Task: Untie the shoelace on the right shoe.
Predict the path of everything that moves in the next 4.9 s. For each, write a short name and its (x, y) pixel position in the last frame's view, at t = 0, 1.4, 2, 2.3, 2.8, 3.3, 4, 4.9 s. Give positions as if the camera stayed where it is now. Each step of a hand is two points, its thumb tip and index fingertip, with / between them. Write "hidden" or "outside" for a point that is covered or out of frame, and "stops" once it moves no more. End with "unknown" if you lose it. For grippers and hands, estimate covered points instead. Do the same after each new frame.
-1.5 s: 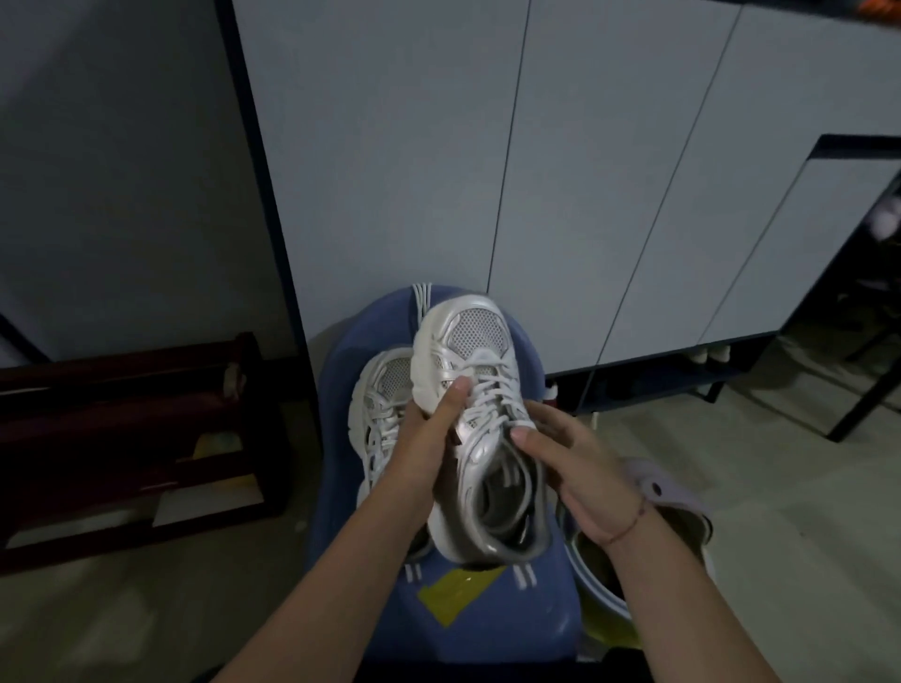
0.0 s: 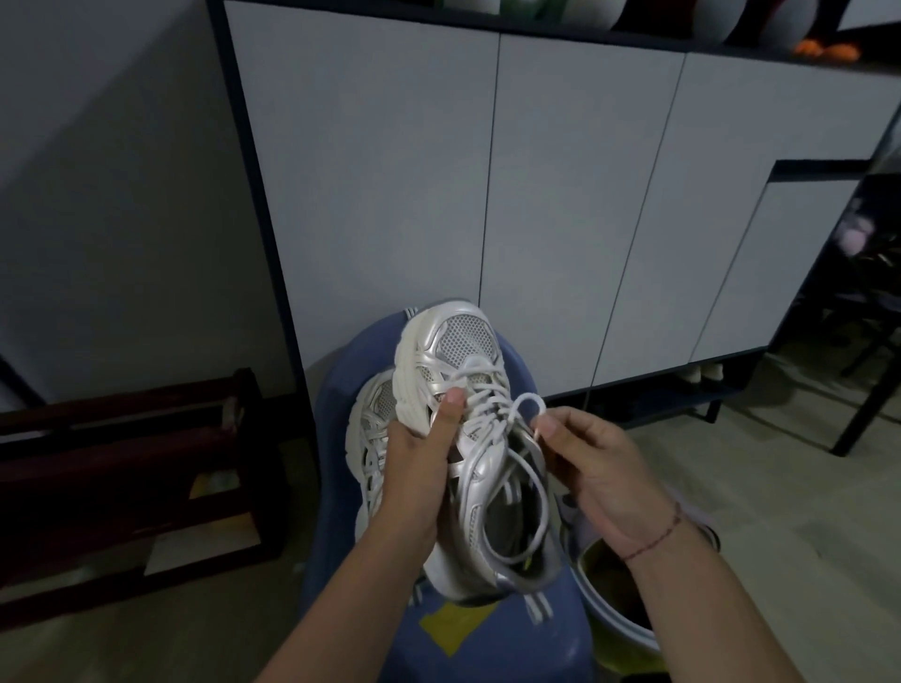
white and silver sneaker: (472, 445) (466, 455) (460, 453) (461, 452) (459, 450) (475, 465) (463, 453) (468, 459)
white shoelace: (504, 411) (511, 419) (506, 420) (512, 421) (487, 420) (498, 438) stops
left hand: (461, 390)/(449, 387) (455, 393)/(437, 393) (451, 391)/(431, 390) (448, 393)/(437, 385) (453, 387)/(425, 392) (482, 407)/(464, 401) (471, 397)/(440, 398) (477, 404)/(437, 418)
right hand: (541, 417)/(533, 425) (569, 402)/(546, 404) (535, 421)/(519, 421) (591, 394)/(575, 393) (512, 435)/(525, 439) (499, 462)/(509, 461) (479, 458)/(498, 437) (480, 447)/(512, 463)

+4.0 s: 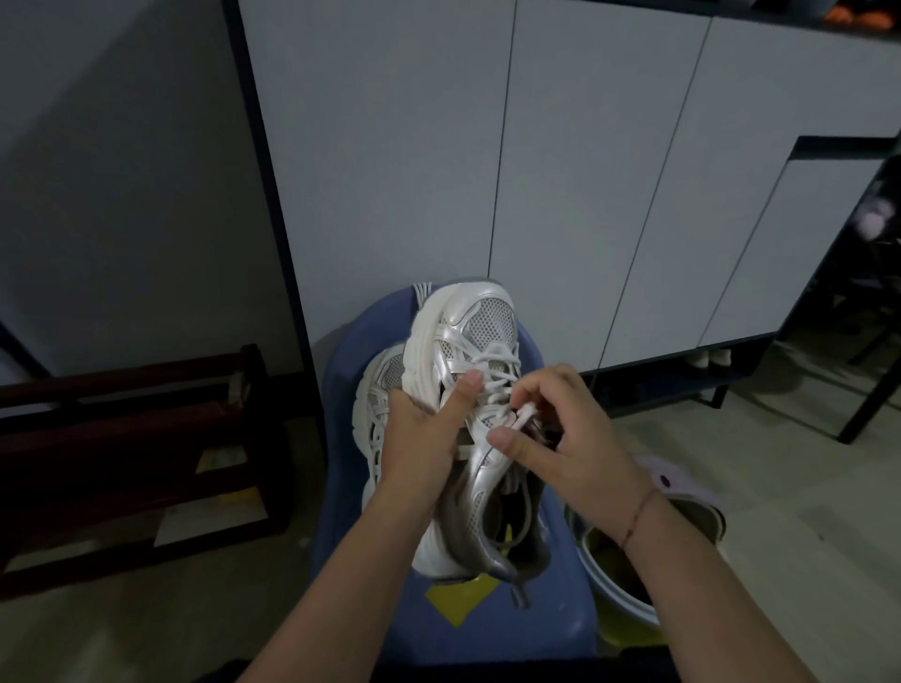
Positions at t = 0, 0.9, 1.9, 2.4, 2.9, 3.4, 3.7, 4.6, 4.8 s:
white shoelace: (504, 400) (505, 406) (514, 409) (505, 403) (531, 412) (508, 405) (520, 409) (507, 403) (508, 405)
left hand: (483, 370)/(449, 373) (489, 378)/(447, 392) (487, 366)/(450, 374) (483, 375)/(441, 383) (485, 364)/(448, 367) (486, 370)/(450, 373) (489, 364)/(459, 364) (484, 366)/(441, 362) (491, 370)/(445, 365)
right hand: (491, 430)/(510, 410) (492, 419)/(524, 437) (525, 395)/(535, 423) (497, 420)/(519, 428) (639, 350)/(608, 375) (511, 419)/(523, 434) (561, 376)/(563, 399) (517, 410)/(521, 412) (513, 416)/(518, 426)

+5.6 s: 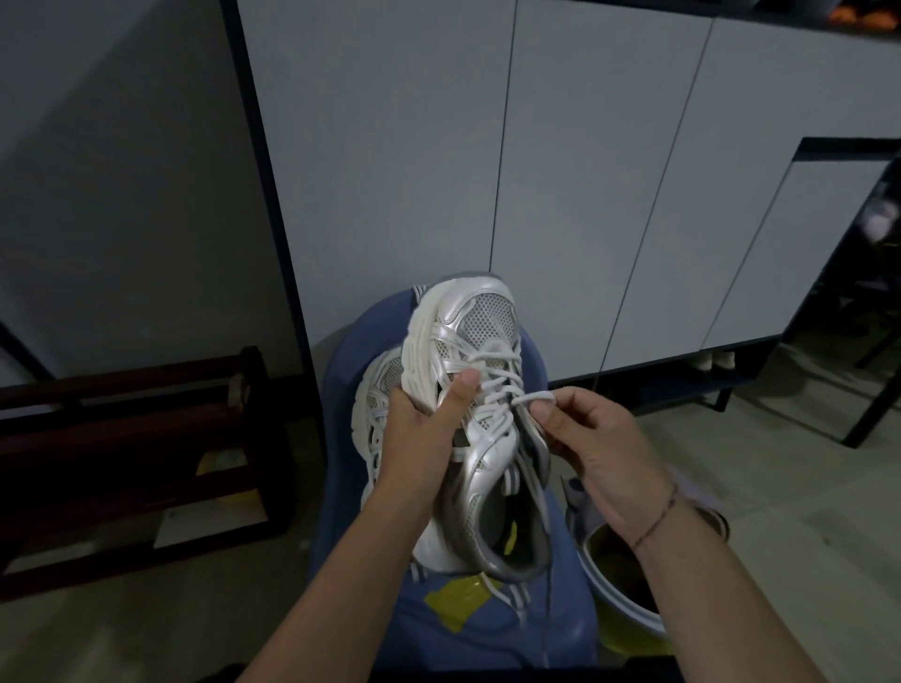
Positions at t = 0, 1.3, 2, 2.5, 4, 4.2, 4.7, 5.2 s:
white and silver sneaker: (476, 424) (471, 426) (470, 428) (467, 429) (461, 426) (462, 427) (476, 446) (474, 450)
white shoelace: (510, 397) (515, 394) (511, 385) (508, 387) (513, 408) (499, 397) (500, 414) (497, 415)
left hand: (475, 377)/(448, 370) (471, 371)/(447, 363) (465, 369)/(444, 360) (462, 370)/(439, 359) (463, 368)/(441, 360) (468, 370)/(441, 361) (483, 374)/(444, 397) (484, 373)/(454, 392)
right hand: (533, 408)/(525, 412) (563, 378)/(564, 398) (558, 384)/(551, 400) (532, 403)/(520, 403) (578, 380)/(571, 397) (527, 403)/(533, 428) (491, 450)/(500, 443) (492, 432)/(502, 440)

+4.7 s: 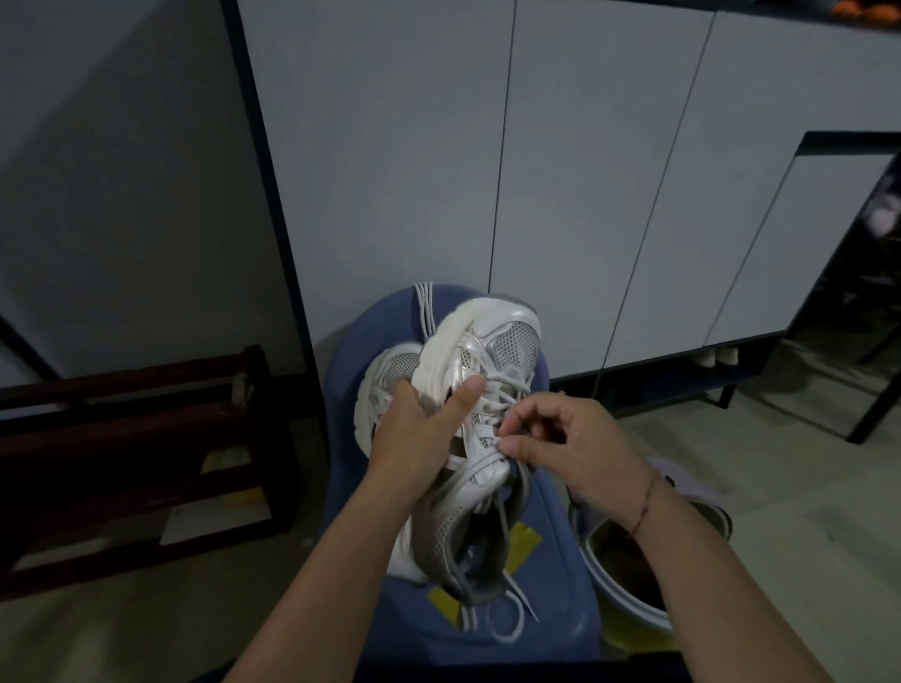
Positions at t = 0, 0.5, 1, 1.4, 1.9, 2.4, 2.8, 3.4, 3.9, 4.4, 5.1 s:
white and silver sneaker: (477, 442) (476, 446) (474, 438) (475, 435) (473, 431) (474, 435) (470, 436) (467, 435) (469, 434) (473, 440) (459, 431)
white shoelace: (501, 410) (499, 411) (500, 406) (507, 407) (517, 408) (504, 409) (501, 408) (515, 408) (515, 407) (499, 404) (515, 427)
left hand: (484, 370)/(445, 393) (485, 369)/(455, 389) (476, 366)/(445, 375) (478, 368)/(446, 374) (475, 364)/(444, 371) (470, 368)/(437, 371) (472, 362)/(434, 373) (462, 368)/(431, 371) (473, 367)/(442, 372) (475, 374)/(446, 379) (449, 364)/(441, 363)
right hand: (492, 446)/(501, 439) (494, 428)/(504, 436) (488, 422)/(505, 426) (527, 383)/(523, 409) (572, 368)/(576, 391) (518, 389)/(525, 414) (515, 402)/(527, 408) (578, 369)/(581, 391) (561, 366)/(555, 394) (491, 424)/(509, 434) (592, 360)/(601, 388)

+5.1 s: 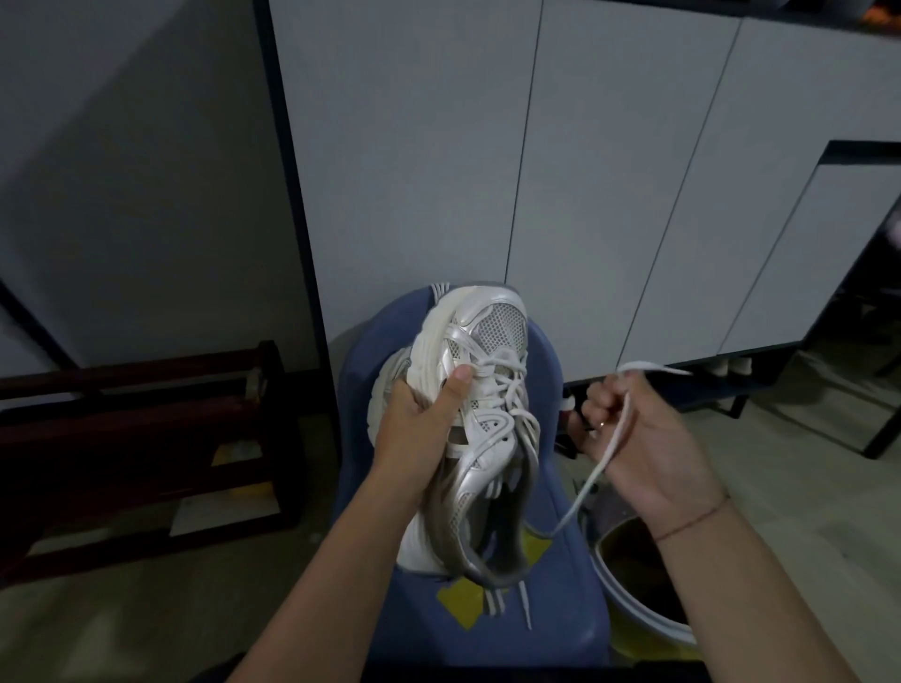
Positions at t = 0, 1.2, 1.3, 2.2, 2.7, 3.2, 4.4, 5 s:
white and silver sneaker: (476, 432) (485, 420) (487, 421) (502, 434) (497, 429) stops
white shoelace: (532, 430) (517, 391) (516, 393) (535, 398) (535, 394) (530, 395) (543, 395) (543, 393)
left hand: (468, 365)/(459, 363) (476, 360)/(466, 350) (480, 362)/(463, 352) (494, 366)/(471, 369) (489, 363)/(471, 365) stops
right hand: (612, 365)/(621, 393) (539, 395)/(537, 407) (525, 404)/(531, 403) (562, 411)/(563, 396) (567, 373)/(572, 402) (543, 402)/(531, 413) (654, 360)/(642, 374) (658, 355)/(641, 368)

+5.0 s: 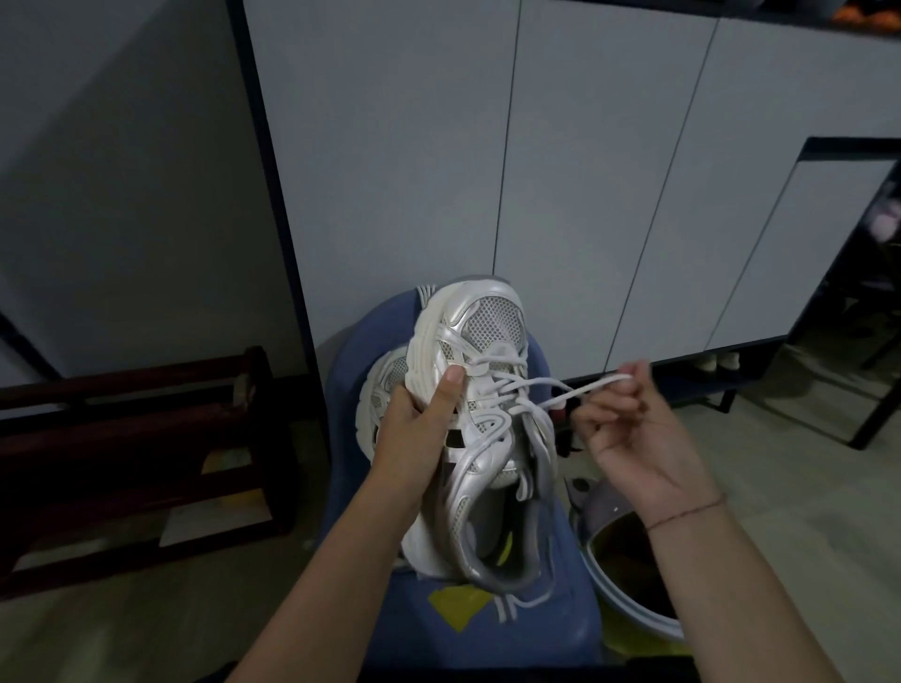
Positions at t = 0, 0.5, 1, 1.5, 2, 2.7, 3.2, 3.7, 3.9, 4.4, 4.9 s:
white shoelace: (527, 394) (512, 396) (520, 399) (523, 397) (514, 397) (532, 399) (511, 402) (497, 398) (498, 408) (503, 403) (509, 405)
left hand: (469, 362)/(453, 363) (459, 370)/(452, 363) (467, 363)/(453, 362) (450, 369)/(446, 366) (466, 358)/(450, 359) (478, 365)/(459, 369) (447, 356)/(426, 357) (461, 360)/(439, 388) (471, 372)/(441, 406) (474, 371)/(445, 404) (452, 365)/(436, 389)
right hand: (638, 354)/(623, 367) (536, 393)/(531, 407) (564, 380)/(563, 387) (651, 358)/(639, 366) (543, 386)/(538, 393) (577, 380)/(594, 404) (548, 399)/(549, 456) (504, 414)/(497, 406) (483, 431)/(518, 442) (493, 405)/(531, 446) (537, 393)/(541, 416)

